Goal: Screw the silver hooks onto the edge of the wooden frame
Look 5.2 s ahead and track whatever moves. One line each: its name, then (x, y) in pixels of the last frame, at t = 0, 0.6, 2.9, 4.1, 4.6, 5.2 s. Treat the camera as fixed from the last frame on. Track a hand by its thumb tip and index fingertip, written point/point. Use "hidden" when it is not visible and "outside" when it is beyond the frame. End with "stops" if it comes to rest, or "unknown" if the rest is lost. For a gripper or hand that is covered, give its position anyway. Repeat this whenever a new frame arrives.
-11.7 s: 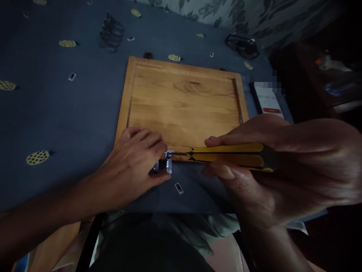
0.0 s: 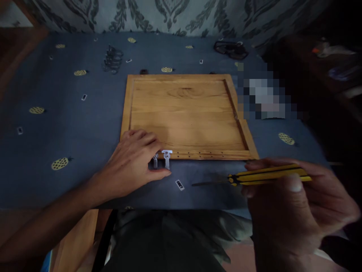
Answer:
yellow and black screwdriver: (253, 178) (266, 183) hidden (264, 143) stops
silver metal hook: hidden hidden (108, 73) (200, 151) (191, 162) (186, 162)
left hand: (168, 169)/(159, 155) (168, 156)/(159, 147) (108, 72)/(102, 67) (193, 143)/(193, 146) (191, 152)/(191, 153) (172, 133)/(171, 138)
right hand: (273, 170)/(276, 162) (290, 171)/(283, 164) unknown

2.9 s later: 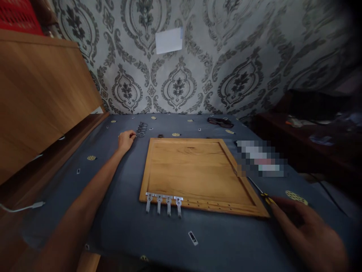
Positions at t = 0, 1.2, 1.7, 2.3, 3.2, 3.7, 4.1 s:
silver metal hook: (137, 134) (201, 199) (197, 209) (194, 209) (193, 207) (194, 208) (200, 207)
left hand: (138, 135)/(135, 131) (195, 191)/(196, 194) (195, 199)/(196, 200) (181, 182)/(181, 187) unknown

